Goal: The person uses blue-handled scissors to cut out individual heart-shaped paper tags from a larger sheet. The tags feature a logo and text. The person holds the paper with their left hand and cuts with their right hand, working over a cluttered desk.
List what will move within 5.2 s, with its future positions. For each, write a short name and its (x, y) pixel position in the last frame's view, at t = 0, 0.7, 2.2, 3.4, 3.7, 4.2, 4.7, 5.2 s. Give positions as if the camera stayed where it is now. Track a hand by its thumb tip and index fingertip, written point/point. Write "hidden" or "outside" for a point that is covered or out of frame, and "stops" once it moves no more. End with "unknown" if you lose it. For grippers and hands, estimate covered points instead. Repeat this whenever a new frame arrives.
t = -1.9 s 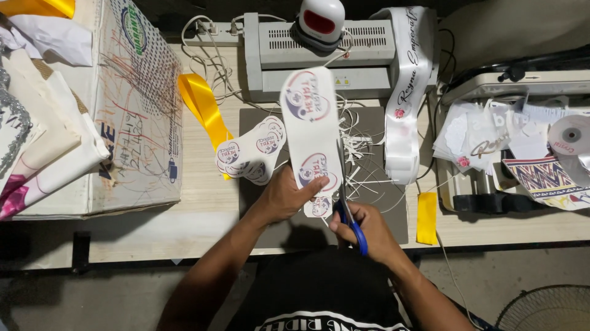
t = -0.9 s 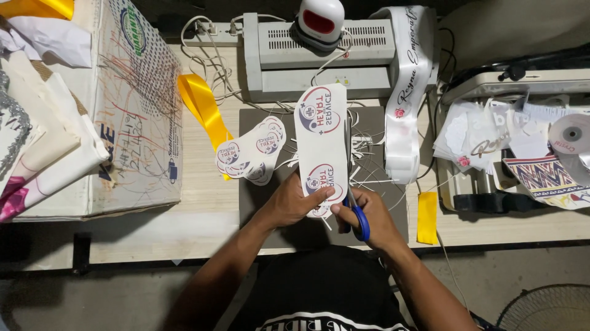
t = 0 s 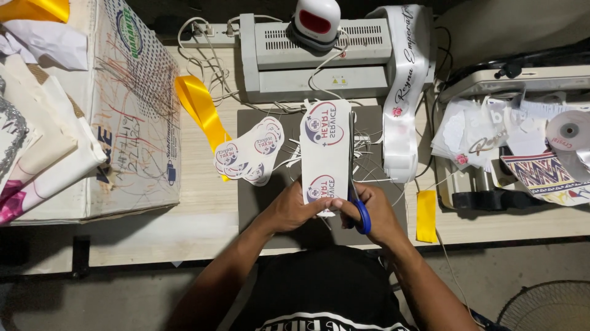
blue-handled scissors: (354, 186) (361, 180) (387, 186) (362, 179) (358, 180) (361, 180) (363, 178) (386, 167)
white paper strip with two heart logos: (325, 156) (323, 168) (311, 175) (247, 150) stops
white paper strip with two heart logos: hidden hidden hidden (315, 162) (315, 162) (319, 162) (324, 155) (348, 160)
left hand: (330, 200)/(332, 192) (315, 211)/(318, 193) (296, 214)/(303, 197) (234, 166)/(213, 156) (305, 196)/(307, 184) (312, 192)/(317, 183) (322, 170)/(321, 168) (337, 192)/(339, 181)
right hand: (333, 201)/(335, 203) (348, 199)/(355, 205) (375, 203)/(382, 206) (351, 196)/(362, 194) (351, 197)/(364, 196) (352, 197)/(365, 195) (355, 193)/(364, 193) (370, 180)/(361, 177)

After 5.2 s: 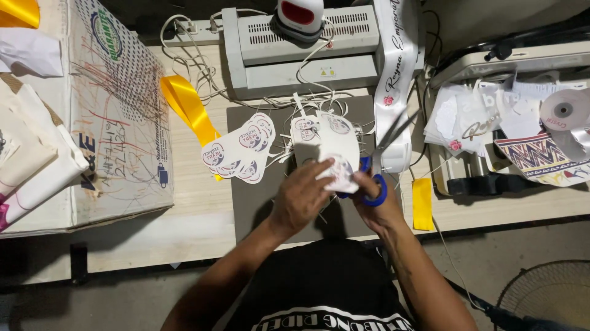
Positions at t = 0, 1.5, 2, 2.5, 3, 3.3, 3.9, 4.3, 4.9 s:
blue-handled scissors: (377, 158) (330, 196) (335, 198) (343, 202) (338, 197) (338, 196) (344, 191) (348, 188) (351, 181)
white paper strip with two heart logos: (338, 153) (266, 135) (269, 128) (276, 116) (292, 123) (292, 122) (307, 132) (315, 143) (321, 148)
left hand: (328, 186)/(329, 174) (315, 165)/(315, 161) (311, 164)/(310, 156) (306, 166)/(305, 150) (313, 174)/(313, 156) (313, 172)/(313, 155) (320, 183)/(319, 166) (322, 189)/(322, 173) (324, 197)/(327, 181)
right hand: (362, 172)/(353, 170) (315, 225)/(315, 218) (328, 226)/(331, 226) (336, 230)/(340, 227) (328, 226)/(332, 223) (328, 221)/(336, 225) (329, 215)/(334, 217) (330, 208)/(336, 211) (334, 199)/(333, 200)

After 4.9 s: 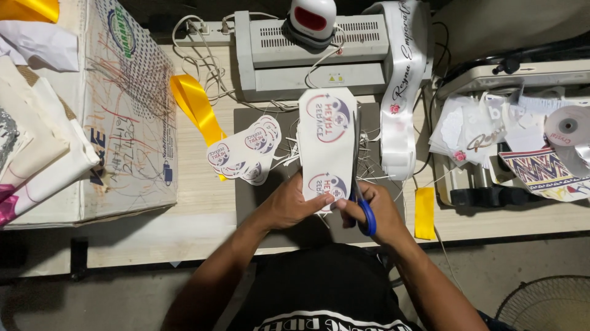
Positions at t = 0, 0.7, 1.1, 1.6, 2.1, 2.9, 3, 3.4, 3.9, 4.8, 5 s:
blue-handled scissors: (357, 184) (363, 175) (368, 177) (381, 181) (383, 183) (386, 157) (373, 163) (341, 196) (342, 196) (349, 204) (341, 204)
white paper strip with two heart logos: (327, 150) (332, 162) (326, 163) (312, 166) (307, 171) (316, 154) (302, 160) (275, 149) (278, 151) (292, 119) (291, 118)
left hand: (330, 198)/(333, 183) (327, 211)/(328, 188) (315, 210)/(322, 184) (290, 209)/(300, 180) (283, 211)/(295, 179) (297, 187)/(312, 173) (329, 195)/(334, 178) (322, 165)/(318, 142) (323, 167)/(320, 143) (317, 162)/(314, 147) (315, 158)/(312, 146)
right hand: (339, 201)/(338, 202) (347, 194)/(348, 195) (354, 199)/(361, 204) (376, 208)/(387, 211) (382, 212)/(394, 213) (358, 174)/(355, 173) (346, 179)/(343, 180) (327, 220)/(328, 216) (329, 221)/(331, 220) (339, 227)/(346, 228) (331, 231)/(335, 230)

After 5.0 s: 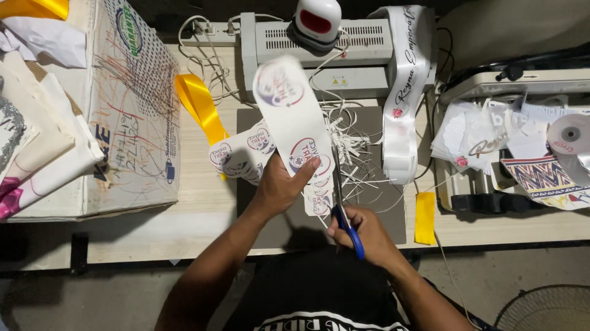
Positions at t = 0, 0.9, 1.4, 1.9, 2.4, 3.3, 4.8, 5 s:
blue-handled scissors: (340, 206) (342, 201) (344, 197) (350, 191) (357, 184) (360, 183) (393, 182) (378, 182)
white paper strip with two heart logos: (293, 120) (308, 126) (314, 131) (322, 143) (331, 151) (334, 156) (315, 173) (322, 160)
left hand: (316, 159)/(313, 147) (321, 173)/(320, 157) (326, 179)/(325, 162) (330, 189)/(331, 176) (334, 198)/(336, 183) (334, 201)/(338, 184) (296, 212)/(304, 190) (316, 205)/(317, 184)
right hand: (330, 233)/(334, 232) (328, 225)/(334, 228) (329, 217)/(336, 223) (333, 210)/(337, 212) (338, 200)/(336, 201) (341, 194)/(336, 195) (387, 209)/(398, 211) (365, 208)/(361, 190)

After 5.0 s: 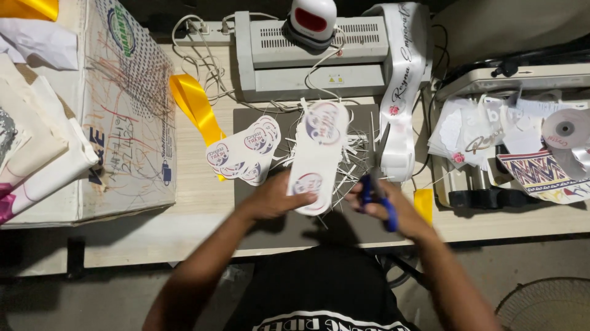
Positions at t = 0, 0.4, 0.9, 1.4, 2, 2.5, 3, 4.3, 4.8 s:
blue-handled scissors: (375, 179) (337, 201) (354, 179) (356, 186) (357, 197) (356, 194) stops
white paper strip with two heart logos: (318, 158) (300, 196) (240, 168) (243, 157) (264, 164) stops
white paper strip with two heart logos: hidden (309, 157) (309, 157) (309, 157) (309, 157) (317, 170) (316, 164) (320, 166) (329, 173)
left hand: (314, 204)/(314, 183) (294, 183)/(295, 172) (227, 170)/(219, 163) (234, 168)/(209, 160) (315, 206)/(318, 194) (313, 198)/(317, 193) (314, 188)/(313, 187) (318, 192)/(320, 188) (319, 178)/(319, 175)
right hand: (362, 206)/(358, 188) (333, 223)/(337, 216) (344, 196)/(356, 192) (347, 203)/(361, 199) (352, 213)/(364, 208) (352, 210)/(365, 207) (349, 207)/(362, 204) stops

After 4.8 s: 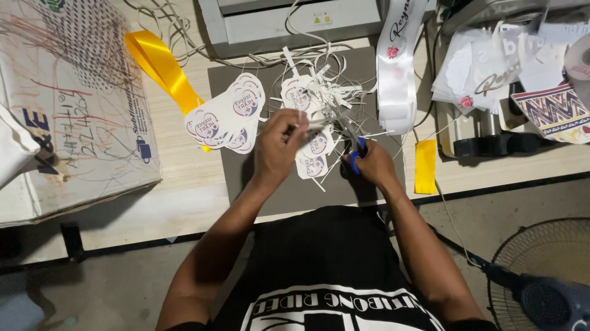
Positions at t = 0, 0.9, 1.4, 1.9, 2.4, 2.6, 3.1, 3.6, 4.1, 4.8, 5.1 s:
blue-handled scissors: (354, 140) (384, 123) (425, 113) (365, 135) (330, 160) (327, 159) (329, 160) (337, 161) (337, 166) stops
white paper strip with two heart logos: (313, 121) (338, 137) (372, 115) (316, 146) (229, 121) (228, 121) (229, 123) (221, 102) (241, 80) (253, 81) (256, 83)
left hand: (305, 128)/(306, 124) (314, 168)/(316, 165) (303, 148)/(307, 120) (337, 183)/(346, 159) (302, 130)/(304, 124) (302, 132)/(304, 125) (308, 137)/(309, 127) (302, 133)/(305, 121) (295, 122)/(289, 109) (305, 134)/(303, 121) (304, 135)/(304, 119)
right hand: (346, 157)/(360, 150) (362, 138)/(362, 130) (392, 129)/(396, 121) (344, 143)/(347, 131) (319, 190)/(317, 177) (317, 191)/(314, 180) (317, 190)/(315, 183) (332, 189)/(335, 189) (331, 192)/(334, 191) (324, 191)/(328, 192) (327, 191)/(332, 194)

